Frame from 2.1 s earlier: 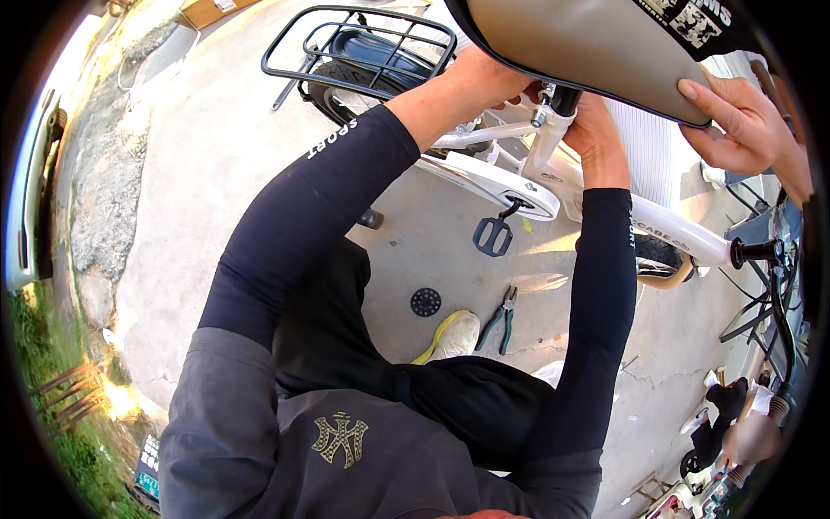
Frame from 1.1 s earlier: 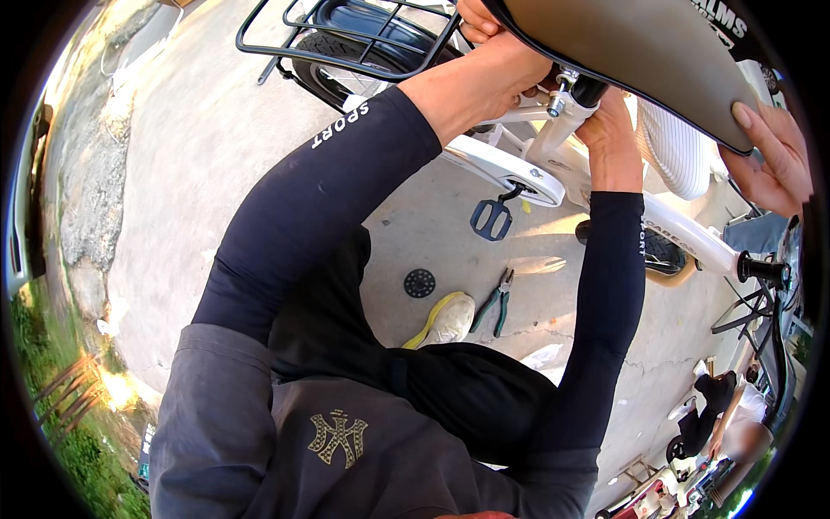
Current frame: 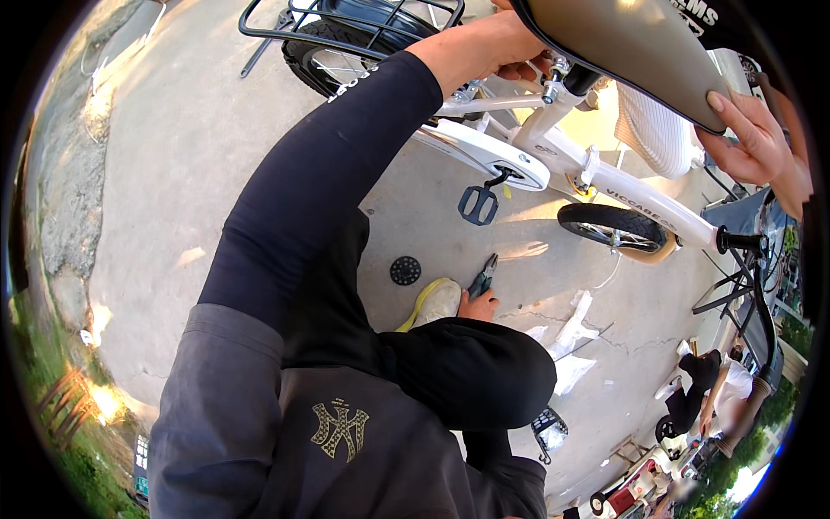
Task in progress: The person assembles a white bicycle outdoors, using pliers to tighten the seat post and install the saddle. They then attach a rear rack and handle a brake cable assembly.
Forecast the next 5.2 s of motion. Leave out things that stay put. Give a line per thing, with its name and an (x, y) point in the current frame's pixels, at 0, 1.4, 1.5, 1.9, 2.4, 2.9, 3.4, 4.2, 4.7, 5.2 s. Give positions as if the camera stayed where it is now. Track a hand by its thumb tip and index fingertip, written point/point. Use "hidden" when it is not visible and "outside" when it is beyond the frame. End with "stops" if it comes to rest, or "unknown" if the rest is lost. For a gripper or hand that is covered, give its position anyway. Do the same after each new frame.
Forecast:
green-handled pliers: (484, 279) (584, 138) (593, 140) (591, 145) (591, 143) (574, 141) (514, 269) (475, 285) stops
brown bicycle saddle: (622, 45) (622, 45) (622, 45) (622, 45) (622, 45) (622, 45) (622, 45) (644, 75) (635, 78) (631, 84)
left hand: (555, 3)/(556, 15) (558, 21)/(557, 33) (562, 24)/(561, 35) (541, 117)/(528, 126) (630, 169)/(605, 164) (602, 172)/(565, 169) (532, 91)/(534, 91) outside outside outside
right hand: (463, 295)/(490, 296) (604, 199)/(608, 187) (610, 199)/(617, 186) (607, 197)/(610, 201) (614, 198)/(618, 182) (577, 195)/(577, 172) (506, 295)/(503, 293) (535, 146)/(558, 127) (524, 137)/(549, 142) (521, 134)/(544, 139)

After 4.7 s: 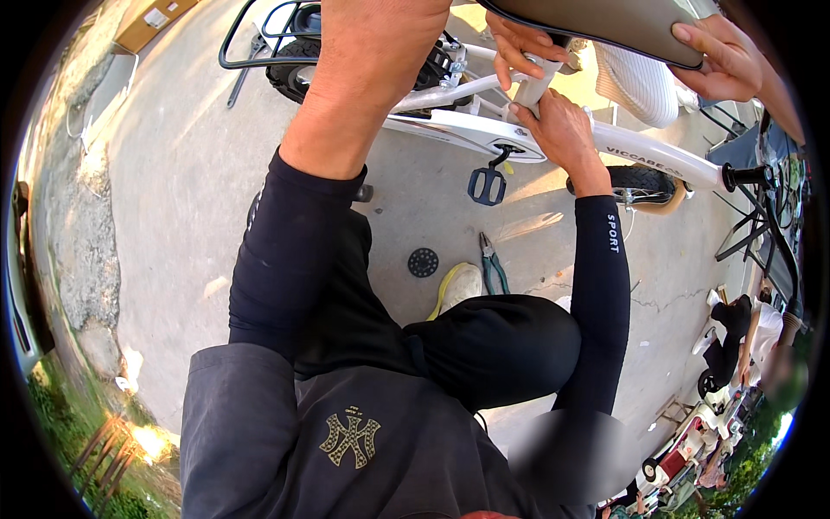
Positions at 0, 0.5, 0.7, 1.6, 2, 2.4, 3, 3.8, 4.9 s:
brown bicycle saddle: (590, 19) (594, 28) (588, 25) outside outside outside outside outside outside
right hand: (513, 107)/(538, 107) (509, 104)/(532, 105) (509, 105)/(531, 105) (506, 106)/(528, 101) (504, 107)/(527, 102) (506, 107)/(528, 102) (509, 106)/(531, 101) (509, 106)/(531, 101) (496, 95)/(525, 66)

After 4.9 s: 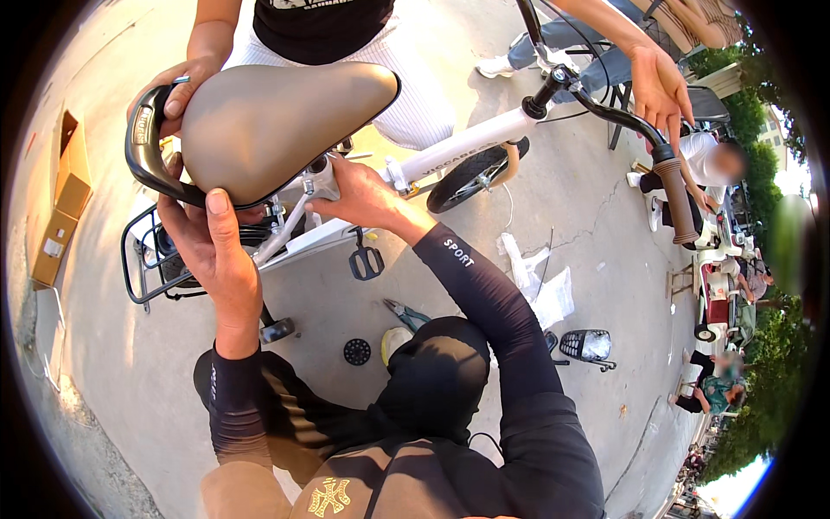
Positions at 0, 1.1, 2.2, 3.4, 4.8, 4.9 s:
brake caliper with cable: hidden hidden hidden (510, 345) (523, 308) (507, 272)
left hand: (214, 195)/(186, 162) (396, 363)/(401, 338) (433, 405)/(426, 383) (425, 393)/(438, 367) (541, 343)/(543, 321) (537, 318)/(533, 301)
right hand: (312, 209)/(322, 166) (315, 191)/(353, 170) (428, 256)/(434, 253) (495, 284)/(497, 283) (585, 316)/(559, 312) (574, 305)/(549, 297)

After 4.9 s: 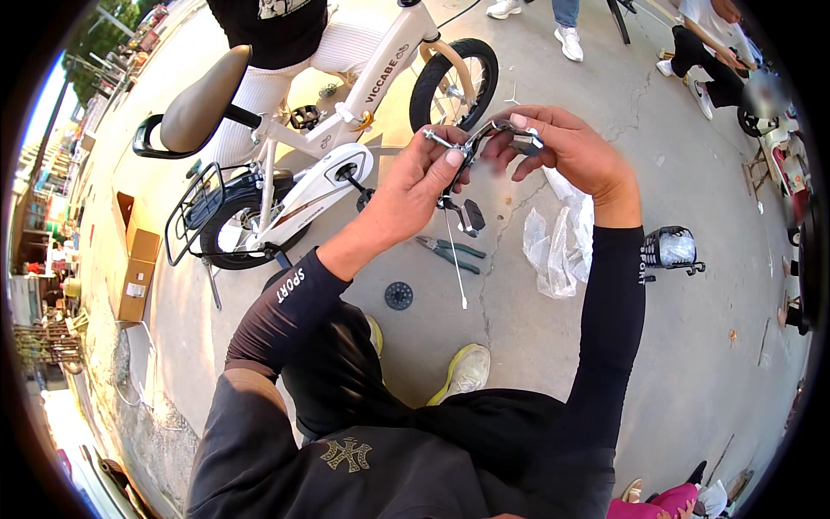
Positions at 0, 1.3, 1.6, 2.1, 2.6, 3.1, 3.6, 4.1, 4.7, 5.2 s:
brake caliper with cable: (477, 149) (448, 136) (463, 132) (469, 120) (417, 113) (441, 135) (461, 145) (454, 147) (464, 142) (476, 132)
left hand: (463, 152)/(469, 144) (426, 132)/(417, 114) (434, 143)/(424, 122) (428, 136)/(429, 113) (410, 124)/(401, 124) (435, 130)/(433, 134) (434, 133)/(450, 131) (447, 148)/(443, 131) (438, 144)/(433, 128) (437, 142)/(432, 122)
right hand: (514, 125)/(494, 136) (452, 124)/(445, 114) (461, 120)/(454, 114) (468, 121)/(449, 122) (441, 133)/(447, 133) (451, 127)/(432, 121) (459, 117)/(447, 123) (453, 118)/(444, 125) (463, 110)/(452, 114) (475, 101)/(461, 102)

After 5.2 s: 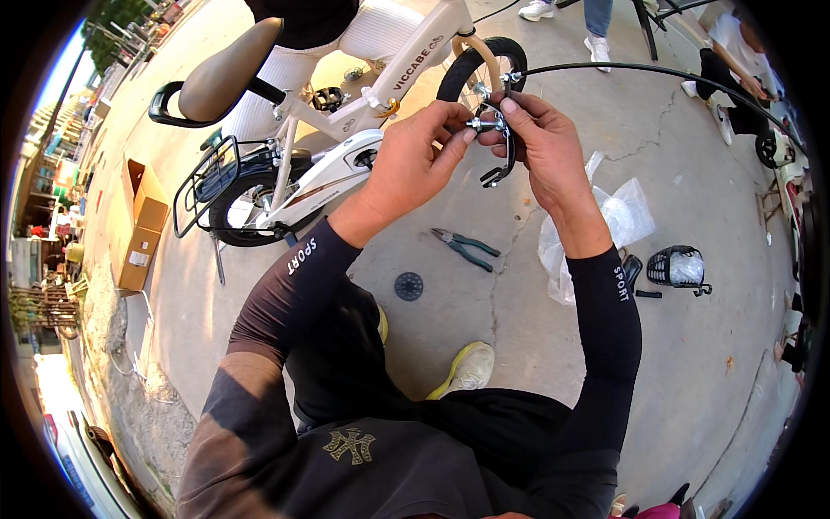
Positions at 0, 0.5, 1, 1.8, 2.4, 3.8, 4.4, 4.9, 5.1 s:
brake caliper with cable: (502, 130) (496, 131) (494, 129) (495, 132) (491, 135) (488, 144) (483, 145) (470, 151) (448, 155)
left hand: (466, 136)/(462, 115) (460, 121)/(451, 148) (447, 110)/(448, 138) (460, 115)/(454, 148) (457, 115)/(453, 144) (462, 119)/(450, 155) (453, 108)/(443, 153) (464, 130)/(454, 126) (449, 137)/(444, 134)
right hand: (508, 99)/(493, 98) (497, 102)/(485, 99) (497, 100)/(484, 95) (497, 102)/(486, 101) (492, 105)/(479, 104) (491, 118)/(479, 120) (487, 117)/(476, 120) (475, 118)/(466, 119) (455, 127)/(449, 126)

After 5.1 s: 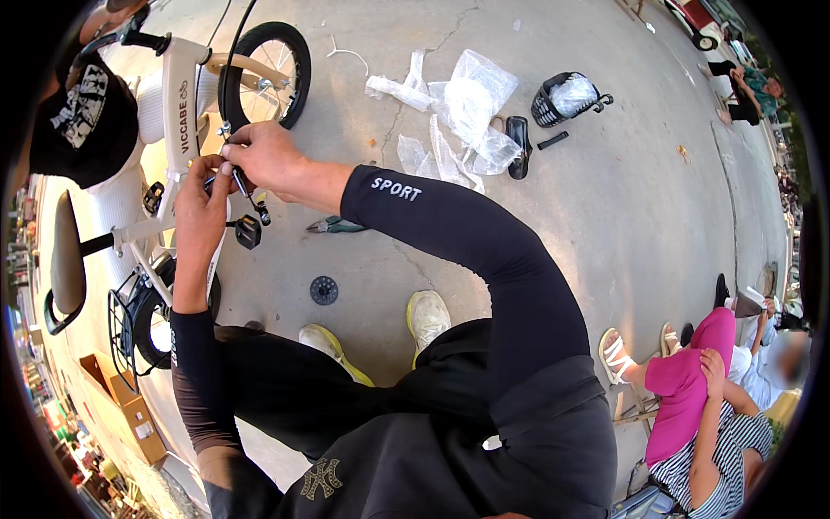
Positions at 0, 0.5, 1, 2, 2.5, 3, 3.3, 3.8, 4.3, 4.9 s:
brake caliper with cable: (241, 175) (261, 153) (531, 69) (554, 61) (566, 58) (437, 2) outside (415, 7) outside (364, 20)
black plastic fender: (517, 147) (517, 147) (517, 147) (518, 146) (471, 42) (374, 5) outside (382, 21) outside (329, 29)
left hand: (226, 163)/(225, 161) (235, 143)/(246, 156) (356, 160)/(362, 166) (497, 166)/(498, 159) outside/(448, 5) outside outside (391, 6)/outside outside (345, 26)/(339, 24)
right hand: (228, 149)/(230, 149) (248, 128)/(251, 131) (537, 47)/(528, 52) unknown

